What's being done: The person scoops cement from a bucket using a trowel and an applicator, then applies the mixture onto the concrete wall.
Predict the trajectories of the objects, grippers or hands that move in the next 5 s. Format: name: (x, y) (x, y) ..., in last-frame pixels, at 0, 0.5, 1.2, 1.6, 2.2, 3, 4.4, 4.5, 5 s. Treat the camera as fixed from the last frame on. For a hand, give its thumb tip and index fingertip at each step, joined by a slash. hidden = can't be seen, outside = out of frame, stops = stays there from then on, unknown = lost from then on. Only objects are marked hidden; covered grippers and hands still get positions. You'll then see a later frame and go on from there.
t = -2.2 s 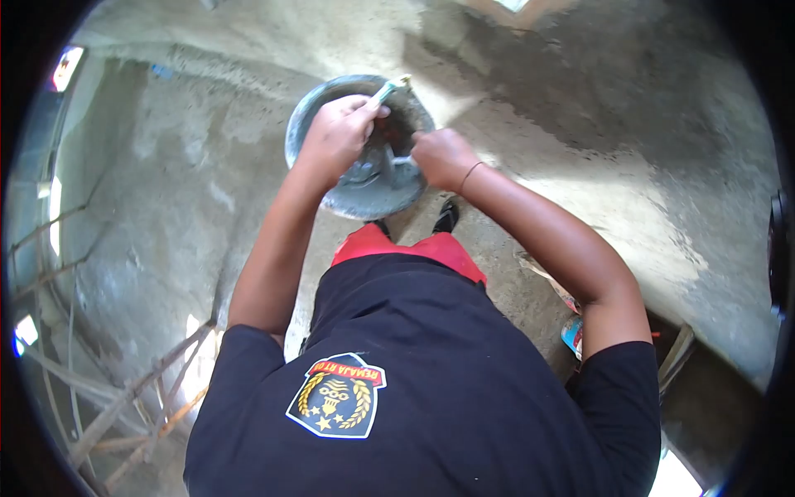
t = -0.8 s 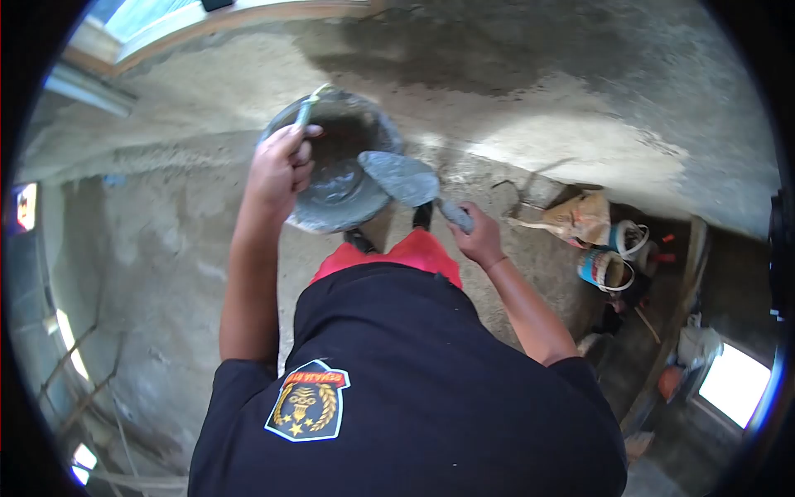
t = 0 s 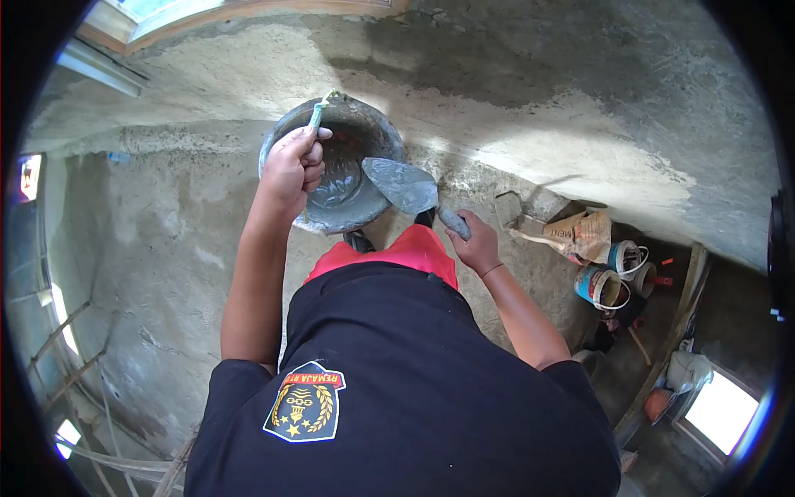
grey cement bucket with handle: (332, 165) (341, 150) (361, 146) (361, 144) (355, 155) (346, 180) (331, 188) stops
pointed metal trowel: (409, 189) (458, 146) (464, 108) (468, 113) (464, 114) (460, 100) (469, 106) (475, 114) (453, 103)
left hand: (309, 130)/(327, 136) (318, 130)/(331, 131) (334, 131)/(345, 130) (332, 134)/(344, 132) (331, 144)/(342, 142) (325, 165)/(337, 163) (311, 178)/(323, 176) stops
right hand: (449, 232)/(458, 215) (477, 196)/(484, 185) (485, 141)/(491, 135) (489, 148)/(494, 148) (484, 146)/(492, 146) (481, 130)/(490, 130) (493, 140)/(502, 138) (496, 149)/(505, 148) (477, 134)/(486, 133)

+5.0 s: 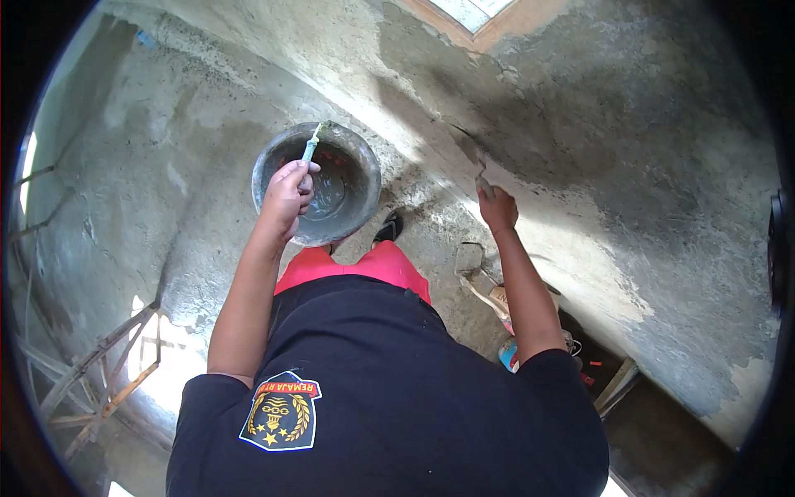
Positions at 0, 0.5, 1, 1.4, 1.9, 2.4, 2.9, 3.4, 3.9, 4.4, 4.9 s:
grey cement bucket with handle: (318, 184) (303, 179) (284, 173) (281, 175) (302, 191) (259, 155) (222, 150) (251, 144) (292, 147) (318, 150) (336, 150)
pointed metal trowel: (472, 150) (475, 173) (329, 156) (328, 164) (338, 207) (347, 188) (287, 169) (345, 153) (383, 183) (389, 196) (402, 197)
left hand: (304, 164)/(316, 169) (295, 154)/(308, 160) (301, 129)/(311, 141) (317, 117)/(326, 129) (344, 127)/(354, 138) (327, 142)/(345, 149) (223, 129)/(250, 121) (218, 99)/(243, 96) (270, 95)/(295, 97) (304, 102)/(323, 108) (323, 106)/(341, 110)
right hand: (478, 189)/(487, 192) (478, 210)/(484, 218) (382, 166)/(378, 161) (358, 153)/(356, 153) (395, 192)/(386, 190) (351, 198)/(338, 181) (295, 187)/(297, 166) (383, 230)/(396, 205) (408, 247)/(420, 228) (411, 257)/(424, 239) (426, 254)/(438, 237)

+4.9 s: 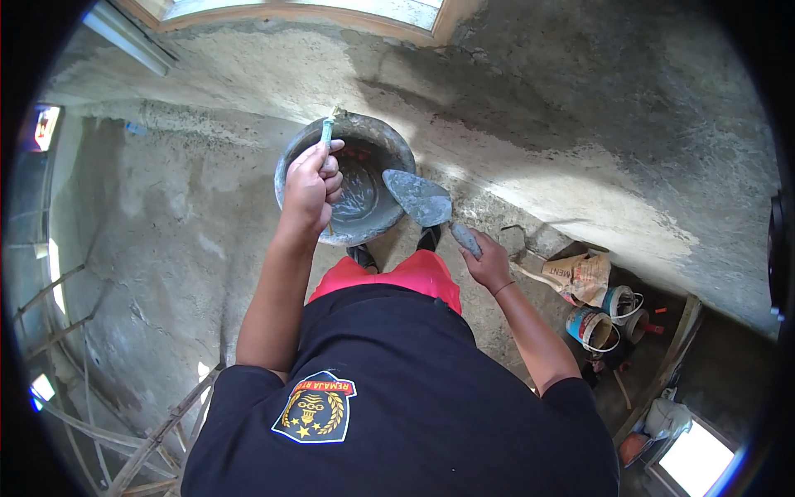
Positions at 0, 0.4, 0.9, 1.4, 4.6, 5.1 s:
grey cement bucket with handle: (347, 179) (346, 174) (366, 168) (379, 163) (350, 198) (350, 198)
pointed metal trowel: (425, 203) (421, 197) (437, 188) (462, 150) (459, 126) (461, 127)
left hand: (322, 143)/(339, 143) (323, 143)/(341, 142) (349, 142)/(362, 143) (368, 151)/(380, 151) (352, 190)/(363, 187) (350, 192)/(361, 189)
right hand: (463, 249)/(469, 230) (462, 242)/(467, 224) (467, 231)/(476, 217) (484, 191)/(489, 177) (485, 161)/(489, 157) (485, 162)/(490, 156)

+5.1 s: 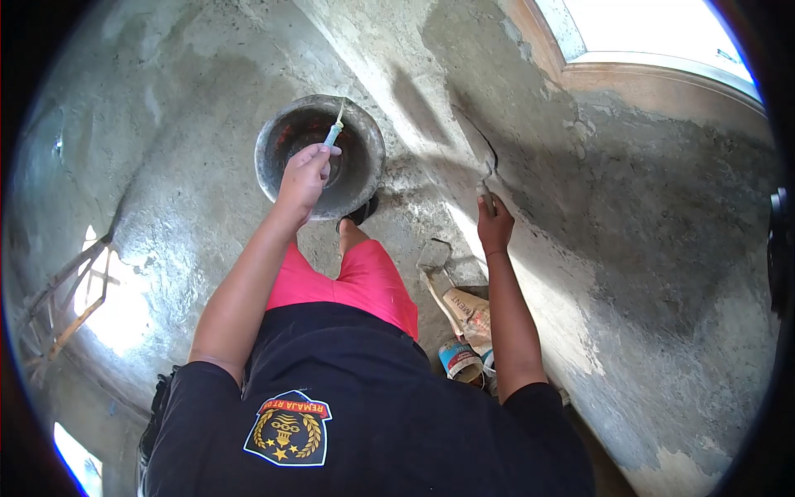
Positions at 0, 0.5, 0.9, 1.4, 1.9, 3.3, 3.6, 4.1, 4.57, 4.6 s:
left hand: (326, 149)/(340, 153) (321, 154)/(336, 158) (319, 155)/(332, 159) (320, 157)/(334, 161) (317, 158)/(331, 163) (312, 159)/(324, 164) (311, 161)/(324, 166) (316, 158)/(327, 164) stops
right hand: (479, 199)/(487, 195) (479, 205)/(486, 201) (480, 203)/(486, 199) (475, 200)/(481, 197) (474, 212)/(481, 207) stops

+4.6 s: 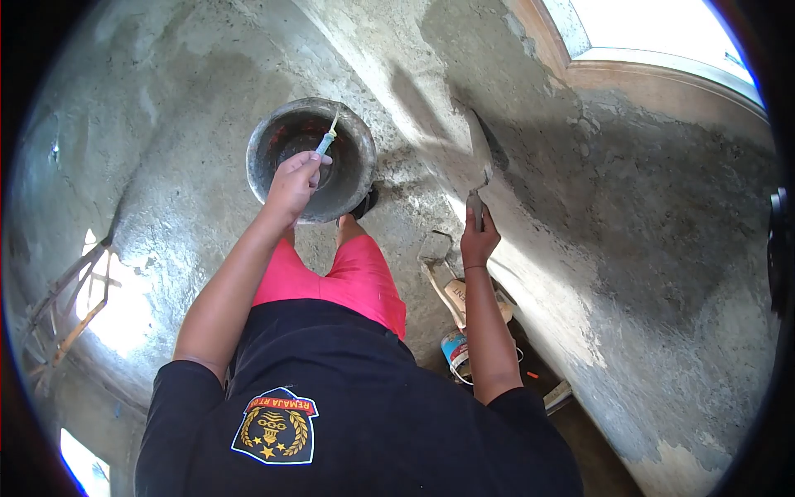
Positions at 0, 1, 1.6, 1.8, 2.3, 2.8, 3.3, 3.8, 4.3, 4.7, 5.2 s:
grey cement bucket with handle: (313, 159) (288, 177) (264, 201) (262, 210) (256, 223) (289, 250) (322, 256) (342, 266) (354, 244) (347, 245) (317, 165)
pointed metal trowel: (481, 152) (348, 159) (321, 191) (321, 192) (304, 195) (308, 155) (340, 148) (394, 162) (392, 207) (379, 248) (363, 151)
left hand: (318, 156)/(330, 161) (330, 146)/(344, 160) (298, 143)/(314, 159) (291, 165)/(308, 178) (306, 172)/(325, 182) (375, 157)/(397, 162) (393, 148)/(407, 160) (412, 175)/(426, 188) (411, 140)/(424, 145) (418, 175)/(434, 186) (403, 100)/(417, 128)
right hand: (470, 207)/(480, 201) (395, 184)/(395, 177) (370, 203)/(370, 203) (379, 204)/(377, 197) (368, 220)/(370, 214) (356, 216)/(360, 199) (375, 212)/(375, 211) (416, 218)/(422, 216) (428, 249)/(432, 255) (430, 272)/(436, 281) (423, 190)/(423, 191)

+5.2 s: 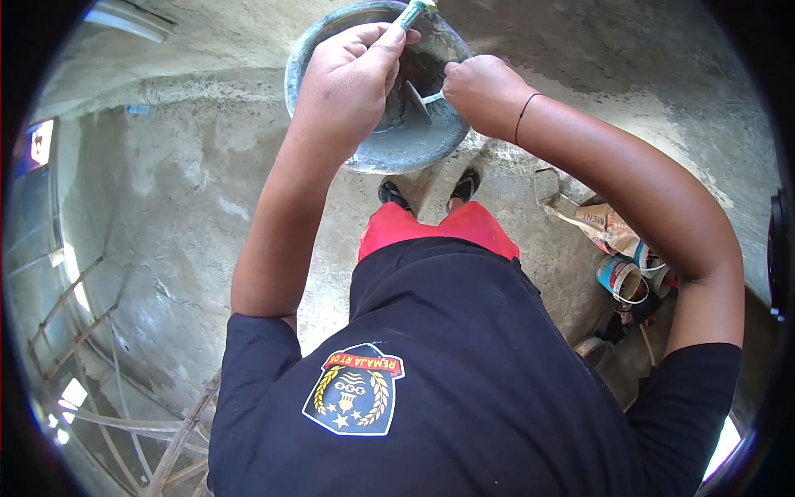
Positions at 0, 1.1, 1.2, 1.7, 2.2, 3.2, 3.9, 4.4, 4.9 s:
grey cement bucket with handle: (388, 89) (404, 137) (402, 139) (381, 136) (411, 122) (442, 107) (448, 98) (447, 104) (443, 108)
pointed metal trowel: (420, 102) (417, 150) (413, 153) (356, 141) (435, 110) (497, 131) (538, 95) (537, 86) (528, 86)
left hand: (400, 33)/(421, 45) (434, 66)/(453, 85) (438, 74)/(458, 92) (328, 64)/(371, 65) unknown
right hand: (475, 102)/(476, 103) (480, 107)/(455, 108) (476, 110)/(446, 107) (439, 147)/(421, 124) (511, 168)/(510, 140) (528, 171)/(535, 161) (554, 134)/(561, 127) (557, 125)/(563, 120) (549, 125)/(556, 121)

